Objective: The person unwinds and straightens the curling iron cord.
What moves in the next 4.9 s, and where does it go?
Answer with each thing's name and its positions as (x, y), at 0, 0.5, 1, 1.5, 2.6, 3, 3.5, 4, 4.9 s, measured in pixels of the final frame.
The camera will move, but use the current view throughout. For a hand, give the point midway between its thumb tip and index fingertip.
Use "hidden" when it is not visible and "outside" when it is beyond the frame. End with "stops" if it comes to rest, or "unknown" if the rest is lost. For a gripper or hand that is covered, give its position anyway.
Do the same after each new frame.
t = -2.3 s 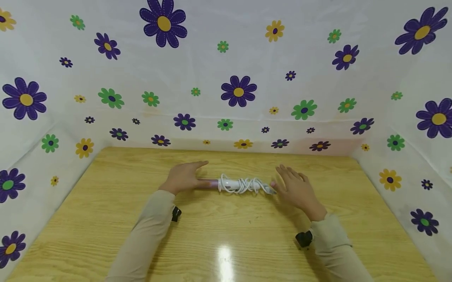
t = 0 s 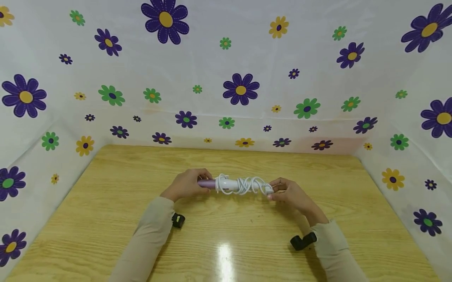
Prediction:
purple and white curling iron with cord: (224, 185) (224, 183) (224, 181) (221, 179) (221, 180) (222, 180) (222, 178) stops
right hand: (269, 190) (268, 185) (267, 183) (268, 182) (266, 182) (266, 182) (263, 180) (263, 173) (263, 174)

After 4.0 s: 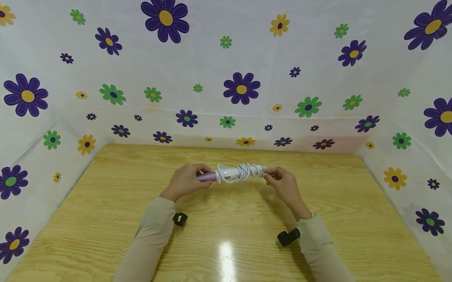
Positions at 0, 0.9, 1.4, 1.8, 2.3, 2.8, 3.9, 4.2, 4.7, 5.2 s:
purple and white curling iron with cord: (223, 175) (221, 176) (222, 177) (222, 178) (222, 179) (219, 184) (224, 194) (219, 190) (213, 187) (214, 185)
left hand: (214, 177) (211, 179) (212, 179) (212, 180) (213, 181) (209, 184) (214, 191) (210, 189) (204, 187) (205, 186)
right hand: (263, 172) (264, 173) (267, 173) (264, 173) (262, 173) (261, 180) (253, 184) (257, 178) (269, 185) (270, 193)

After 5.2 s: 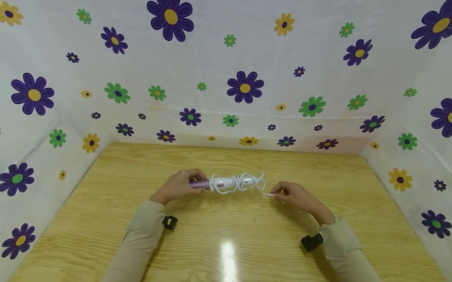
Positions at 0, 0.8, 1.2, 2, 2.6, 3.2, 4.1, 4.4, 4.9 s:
right hand: (273, 193) (273, 179) (285, 181) (289, 186) (272, 187) (269, 189) (281, 176) (288, 179) (293, 188)

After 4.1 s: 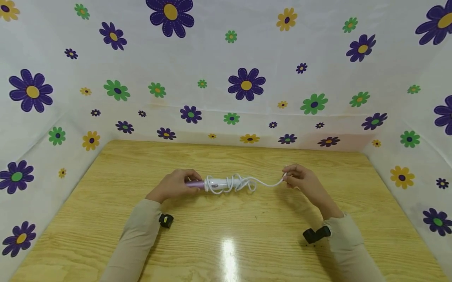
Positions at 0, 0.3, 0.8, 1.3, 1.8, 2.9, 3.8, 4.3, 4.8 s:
right hand: (282, 174) (289, 177) (294, 186) (294, 186) (291, 179) (263, 191) (265, 172) (271, 175) (279, 187)

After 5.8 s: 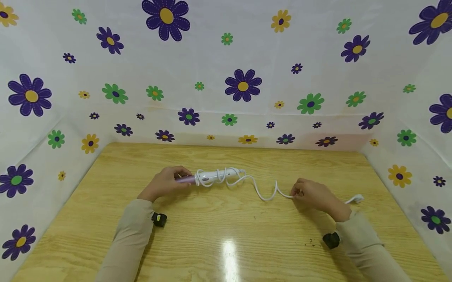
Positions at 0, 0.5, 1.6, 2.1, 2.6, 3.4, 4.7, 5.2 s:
right hand: (292, 195) (291, 188) (244, 178) (247, 183) (251, 179) (254, 170) (278, 185) (280, 187)

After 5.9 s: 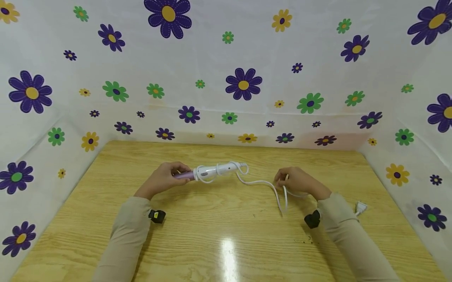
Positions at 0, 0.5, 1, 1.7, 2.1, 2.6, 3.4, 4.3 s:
right hand: (276, 181) (267, 169) (254, 165) (247, 176) (249, 183) (250, 179) (260, 179) (267, 187)

